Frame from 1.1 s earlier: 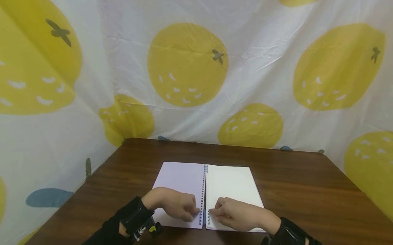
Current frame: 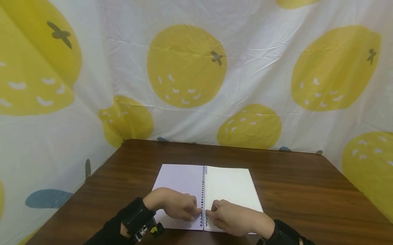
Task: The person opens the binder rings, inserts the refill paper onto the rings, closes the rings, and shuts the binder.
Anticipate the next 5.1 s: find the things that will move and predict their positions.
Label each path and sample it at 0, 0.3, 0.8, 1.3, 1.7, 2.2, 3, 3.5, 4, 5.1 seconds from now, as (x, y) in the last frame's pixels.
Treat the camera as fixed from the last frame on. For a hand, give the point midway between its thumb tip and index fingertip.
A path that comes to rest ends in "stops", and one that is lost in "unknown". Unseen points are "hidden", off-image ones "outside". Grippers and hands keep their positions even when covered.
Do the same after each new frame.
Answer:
left hand: (194, 211) (194, 212) (194, 212) (195, 211) (196, 210) (187, 222) (187, 227) (189, 209) (177, 208) (167, 199)
right hand: (204, 211) (205, 211) (205, 210) (204, 211) (204, 211) (207, 225) (206, 233) (219, 207) (239, 199) (241, 211)

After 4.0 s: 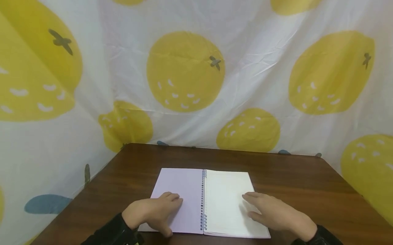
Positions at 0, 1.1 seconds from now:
left hand: (177, 211) (167, 203)
right hand: (238, 202) (240, 214)

